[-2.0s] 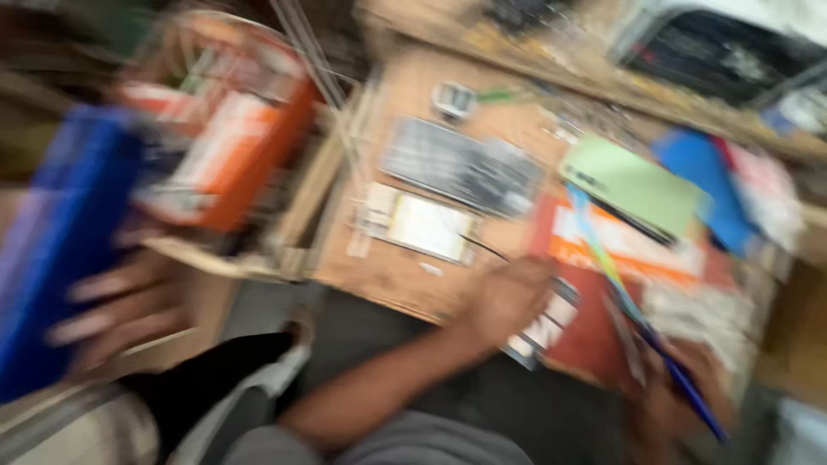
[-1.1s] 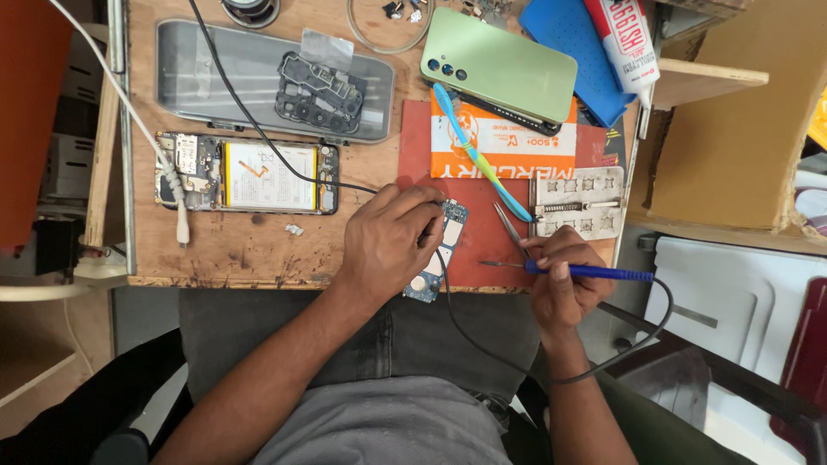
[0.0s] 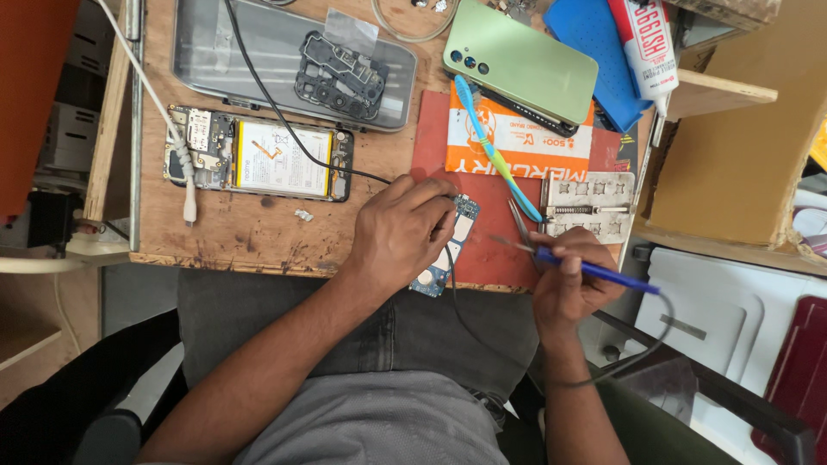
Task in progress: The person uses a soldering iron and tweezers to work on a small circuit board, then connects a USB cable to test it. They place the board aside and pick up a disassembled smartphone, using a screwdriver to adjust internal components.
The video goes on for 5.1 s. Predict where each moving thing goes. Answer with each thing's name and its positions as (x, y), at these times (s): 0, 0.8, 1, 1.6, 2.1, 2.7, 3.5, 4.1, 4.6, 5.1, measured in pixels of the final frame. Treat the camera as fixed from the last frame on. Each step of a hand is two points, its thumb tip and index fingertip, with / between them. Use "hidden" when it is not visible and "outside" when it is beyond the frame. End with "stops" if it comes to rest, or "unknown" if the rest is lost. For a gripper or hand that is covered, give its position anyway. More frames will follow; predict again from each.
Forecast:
blue soldering iron: (576, 264) (544, 253) (544, 252) (542, 253) (543, 253) (545, 254) (557, 262) (550, 265) (541, 262) (541, 262)
right hand: (572, 257)/(559, 253) (528, 233)/(531, 234) (528, 232)/(533, 234) (528, 234)/(531, 234) (528, 234)/(530, 234) (529, 233)/(532, 235) (551, 233)/(553, 250) (537, 240)/(541, 247) (528, 238)/(534, 246) (528, 240)/(533, 247)

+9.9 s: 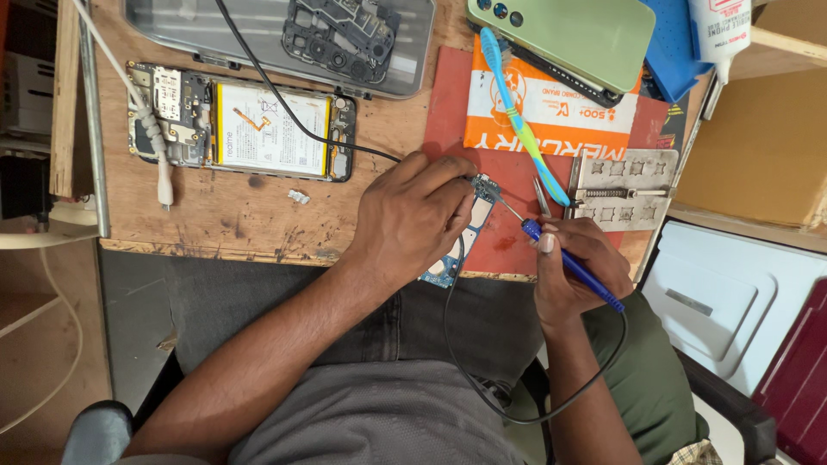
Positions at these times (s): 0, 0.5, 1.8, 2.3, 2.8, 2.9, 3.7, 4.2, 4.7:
blue soldering iron: (562, 254) (562, 254) (561, 256) (563, 256) (570, 257) (571, 257) (568, 250) (582, 246) (575, 238)
small blue circuit board: (463, 232) (462, 233) (461, 234) (463, 234) (466, 231) (468, 229) (474, 211) (480, 204) (479, 203)
left hand: (468, 193)/(456, 200) (467, 193)/(457, 199) (468, 195)/(457, 200) (469, 195)/(459, 196) (467, 195)/(461, 194) (467, 194)/(461, 195) (466, 186)/(466, 184) (465, 186)/(467, 180) (463, 182)/(463, 173)
right hand: (548, 228)/(550, 235) (547, 228)/(551, 235) (547, 229)/(551, 235) (547, 228)/(551, 234) (555, 232)/(557, 237) (558, 230)/(558, 235) (550, 226)/(558, 233) (574, 238)/(588, 228) (561, 235)/(580, 224)

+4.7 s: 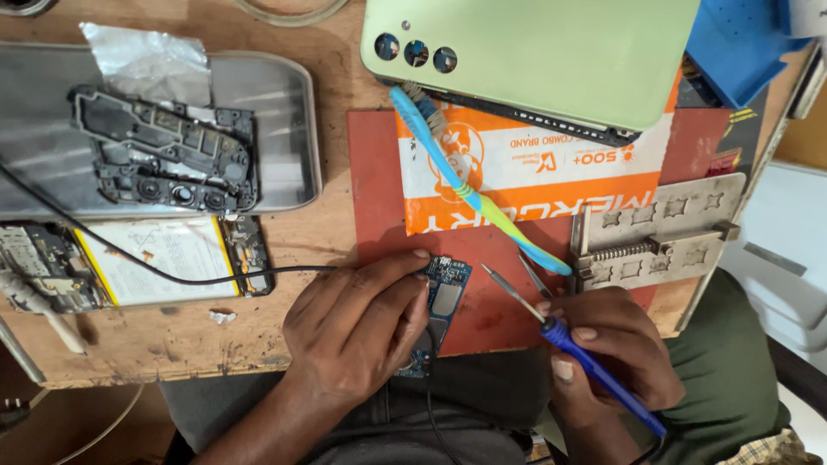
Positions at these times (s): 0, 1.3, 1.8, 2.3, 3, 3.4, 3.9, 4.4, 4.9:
blue soldering iron: (578, 353) (571, 355) (584, 367) outside hidden hidden hidden hidden hidden
small blue circuit board: (434, 316) (430, 318) (431, 323) (425, 363) (407, 401) stops
left hand: (417, 280)/(412, 276) (418, 266)/(410, 263) (425, 266)/(417, 262) (441, 315)/(426, 280) (461, 288)/(474, 263) outside/(412, 464) outside (118, 382)/(143, 386) (56, 409)/outside
right hand: (557, 347)/(587, 328) (553, 343)/(575, 330) (567, 341)/(584, 330) outside unknown

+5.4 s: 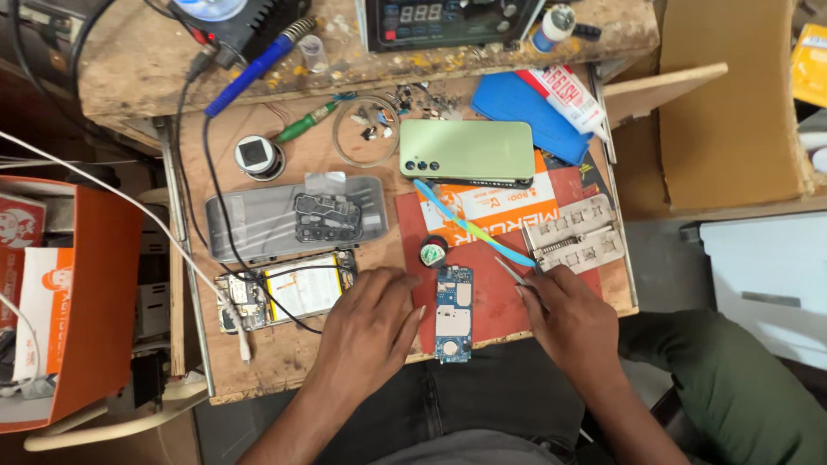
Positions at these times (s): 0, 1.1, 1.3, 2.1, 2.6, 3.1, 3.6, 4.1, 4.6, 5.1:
metal tweezers: (519, 276) (534, 288) (543, 285) (566, 293) (575, 319) (530, 304) (520, 295) (520, 293) (511, 303) (501, 301)
small wire spool with green label: (433, 252) (428, 304) (416, 306) hidden hidden hidden hidden hidden hidden hidden
left hand: (417, 313)/(414, 281) (438, 317)/(444, 272) (421, 321)/(434, 290) (425, 293)/(418, 264) (440, 295)/(422, 298) (439, 297)/(426, 307) (437, 300)/(431, 304) (435, 299)/(429, 304) (437, 297)/(429, 305) (429, 298)/(410, 302)
right hand: (520, 290)/(528, 279) (524, 303)/(528, 294) (533, 300)/(540, 275) (534, 301)/(542, 287) (526, 311)/(533, 308) (480, 289)/(482, 279) (463, 283)/(463, 274) (462, 283)/(461, 274) stops

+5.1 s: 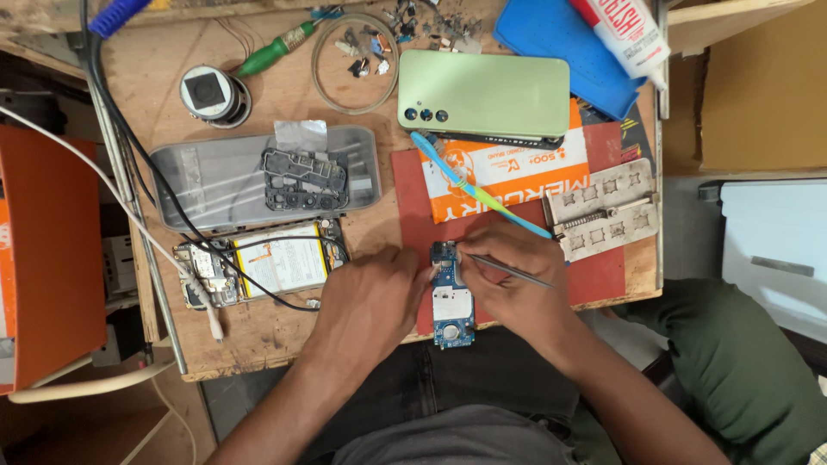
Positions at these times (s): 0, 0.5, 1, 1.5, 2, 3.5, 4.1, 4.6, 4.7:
metal tweezers: (509, 270) (502, 269) (499, 268) (620, 273) (609, 277) (593, 280) (515, 270) stops
small wire spool with green label: hidden hidden hidden (333, 341) hidden (370, 278) stops
left hand: (432, 273)/(410, 276) (436, 259)/(431, 277) (376, 254)/(375, 261) (372, 327)/(369, 323) (389, 321)/(387, 316) (426, 269)/(406, 240) (444, 318)/(439, 279) stops
right hand: (464, 260)/(465, 246) (460, 260)/(463, 250) (457, 261)/(462, 252) (551, 249)/(554, 240) (550, 256)/(556, 242) (541, 274)/(539, 254) (476, 258)/(483, 242) stops

